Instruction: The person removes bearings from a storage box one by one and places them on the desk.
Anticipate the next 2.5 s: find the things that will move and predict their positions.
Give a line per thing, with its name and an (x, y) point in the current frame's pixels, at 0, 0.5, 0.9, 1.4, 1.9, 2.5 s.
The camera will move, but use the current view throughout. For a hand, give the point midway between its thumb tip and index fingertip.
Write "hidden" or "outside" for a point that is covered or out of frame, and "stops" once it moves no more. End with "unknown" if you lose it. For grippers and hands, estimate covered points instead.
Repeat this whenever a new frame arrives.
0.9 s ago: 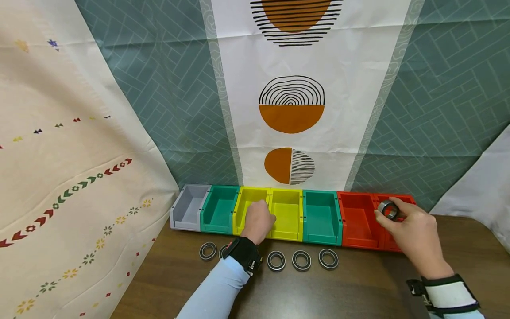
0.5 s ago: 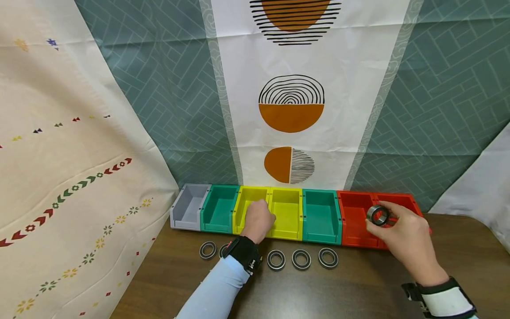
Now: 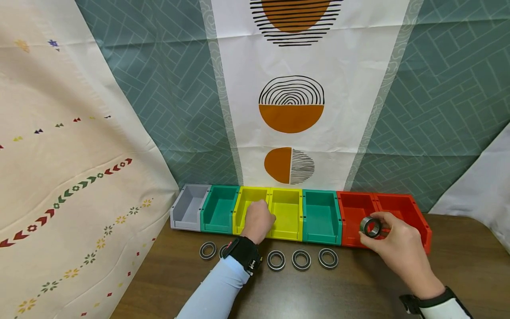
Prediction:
black and silver ball bearing: (371, 227) (366, 238) (363, 250) (360, 256) (360, 259) hidden
right hand: (366, 227) (360, 239) (355, 251) (353, 257) (352, 261) unknown

